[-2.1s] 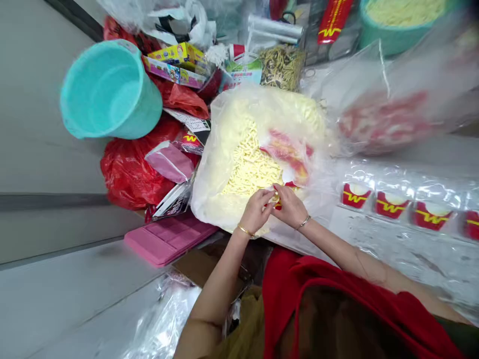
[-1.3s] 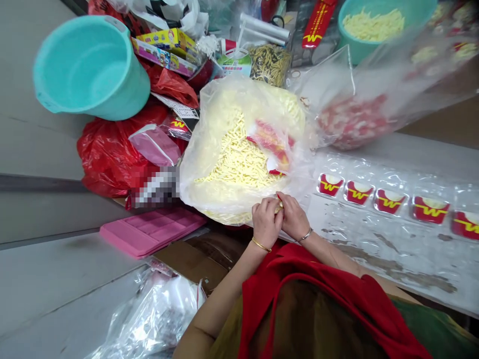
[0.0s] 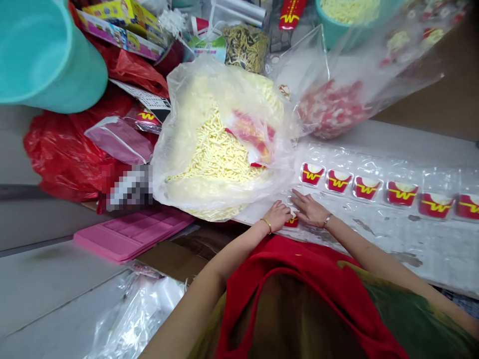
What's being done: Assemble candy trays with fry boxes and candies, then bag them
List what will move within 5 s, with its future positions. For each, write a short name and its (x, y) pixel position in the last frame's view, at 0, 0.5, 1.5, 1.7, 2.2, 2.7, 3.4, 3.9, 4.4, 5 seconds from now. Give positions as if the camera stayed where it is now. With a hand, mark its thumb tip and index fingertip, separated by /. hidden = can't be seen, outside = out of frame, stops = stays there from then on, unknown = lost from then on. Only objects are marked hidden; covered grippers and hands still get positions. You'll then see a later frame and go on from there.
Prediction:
red fry box with yellow W: hidden hidden (242, 168) (255, 178) (249, 177) (239, 178) (243, 181) (233, 174) (239, 176) (244, 184)
left hand: (286, 218)/(293, 220) (254, 177)/(253, 171) (229, 166)/(230, 165) (230, 176)/(234, 168) (214, 163)/(212, 165) (235, 174)/(234, 168) (213, 173)/(215, 171) (222, 163)/(220, 164) (231, 177)/(235, 171) (242, 186)/(245, 191)
right hand: (295, 211)/(291, 199) (277, 201)/(275, 197) (241, 178)/(244, 153) (248, 187)/(258, 169) (243, 188)/(251, 164) (234, 184)/(235, 163) (240, 190)/(245, 167) (230, 182)/(233, 160) (236, 184)/(239, 163) (241, 189)/(237, 171)

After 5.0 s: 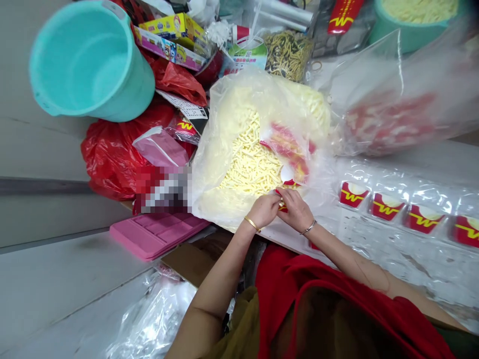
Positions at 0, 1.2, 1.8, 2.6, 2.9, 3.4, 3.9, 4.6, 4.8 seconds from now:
red fry box with yellow W: (281, 202) (278, 193) (286, 195) (308, 220) (354, 234) (385, 260) (381, 268) (362, 262) (362, 262)
left hand: (280, 204)/(283, 210) (270, 190)/(270, 188) (263, 171)/(263, 171) (300, 212)/(299, 206) (345, 241)/(351, 234) (368, 264)/(370, 266) (370, 265)/(372, 262) (288, 174)/(287, 175) (284, 173)/(283, 177)
right hand: (277, 207)/(275, 188) (272, 200)/(277, 177) (281, 203)/(289, 181) (295, 217)/(298, 196) (338, 231)/(339, 213) (374, 281)/(379, 288) (373, 275)/(377, 285) (293, 186)/(296, 163) (289, 187)/(291, 167)

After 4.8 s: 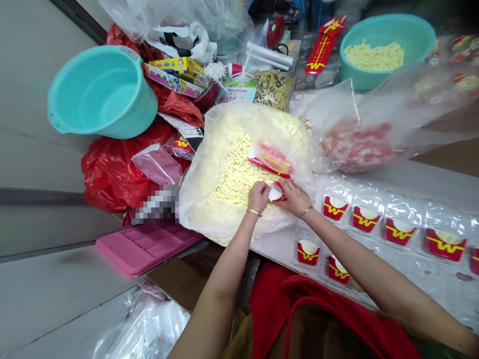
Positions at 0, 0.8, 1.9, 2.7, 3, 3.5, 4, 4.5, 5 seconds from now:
red fry box with yellow W: (276, 192) (280, 209) (270, 210) (262, 202) (266, 202) (270, 203) (269, 202) (267, 198) (263, 199)
left hand: (270, 188)/(269, 192) (256, 202)/(251, 196) (268, 207)/(271, 211) (250, 193)/(246, 192) (261, 202)/(260, 197) (269, 208)/(276, 208) (235, 178)/(231, 179) (243, 190)/(236, 193) (253, 198)/(248, 199)
right hand: (275, 201)/(276, 183) (281, 218)/(289, 206) (267, 217)/(268, 198) (259, 211)/(267, 191) (264, 209)/(268, 190) (268, 211)/(272, 193) (264, 212)/(274, 192) (262, 206)/(273, 186) (262, 208)/(265, 187)

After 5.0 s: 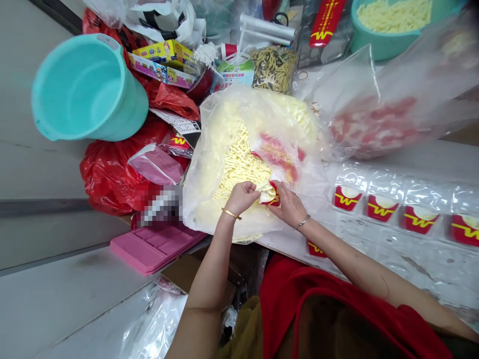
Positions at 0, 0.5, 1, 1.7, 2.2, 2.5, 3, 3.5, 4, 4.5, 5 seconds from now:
red fry box with yellow W: (270, 194) (273, 196) (279, 201) (287, 208) (341, 236) (405, 275) (408, 273) (412, 280) hidden hidden hidden
red fry box with yellow W: hidden hidden hidden hidden hidden hidden hidden hidden (283, 178) (301, 178) (299, 190)
left hand: (259, 195)/(254, 196) (266, 195)/(263, 198) (264, 187)/(268, 184) (292, 219)/(291, 213) (349, 251)/(352, 240) (411, 284)/(410, 284) (416, 288)/(414, 281) (377, 242)/(378, 230) (277, 179)/(275, 179) (260, 188)/(263, 179) (260, 186)/(261, 185)
right hand: (269, 204)/(271, 182) (271, 204)/(274, 183) (278, 211)/(283, 190) (286, 218)/(288, 196) (344, 248)/(345, 227) (398, 286)/(419, 273) (416, 287)/(412, 290) (403, 288)/(409, 294) (285, 198)/(290, 175) (292, 190)/(307, 166) (292, 201)/(304, 179)

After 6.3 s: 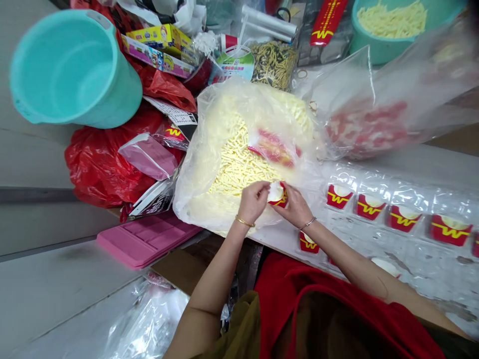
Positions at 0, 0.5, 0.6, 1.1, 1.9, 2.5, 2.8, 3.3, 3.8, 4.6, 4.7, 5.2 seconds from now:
red fry box with yellow W: (277, 193) (291, 195) (290, 193) (271, 190) (275, 190) (273, 189) (273, 188) (276, 193) (284, 198) (291, 194) stops
left hand: (265, 190)/(271, 186) (271, 177)/(267, 179) (264, 176)/(259, 180) (259, 185)/(253, 189) (258, 187)/(253, 189) (263, 188)/(257, 191) (261, 185)/(254, 191) (271, 187)/(265, 193) (292, 210)/(291, 211) (258, 179)/(257, 179) (257, 184)/(258, 177) (261, 182)/(256, 184)
right hand: (274, 204)/(280, 183) (284, 204)/(296, 185) (283, 203)/(295, 184) (268, 201)/(276, 177) (270, 200)/(280, 177) (269, 200)/(278, 176) (269, 199)/(279, 176) (271, 201)/(276, 179) (286, 207)/(283, 189) (286, 204)/(294, 191) (285, 205)/(293, 193) (282, 203)/(291, 188)

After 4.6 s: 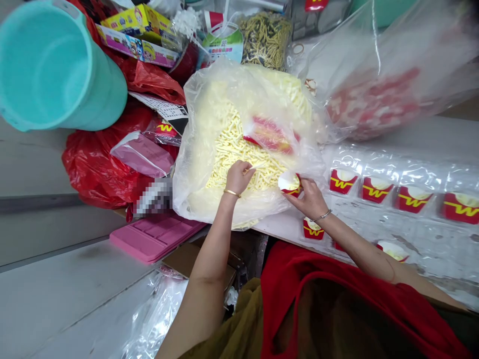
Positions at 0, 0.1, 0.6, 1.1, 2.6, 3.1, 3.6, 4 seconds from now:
red fry box with yellow W: (290, 183) (289, 184) (287, 183) (283, 185) (469, 267) (478, 286) hidden hidden
left hand: (255, 171)/(254, 170) (255, 175)/(256, 168) (258, 173)/(254, 176) (293, 200)/(296, 195) (467, 274)/(462, 272) (310, 183)/(307, 174) (251, 133)/(244, 129) (255, 133)/(248, 131)
right hand: (285, 194)/(293, 180) (285, 195)/(292, 181) (281, 193)/(290, 177) (289, 193)/(287, 174) (464, 277)/(460, 270) (429, 276)/(427, 264) (298, 137)/(312, 107) (281, 152)/(278, 133)

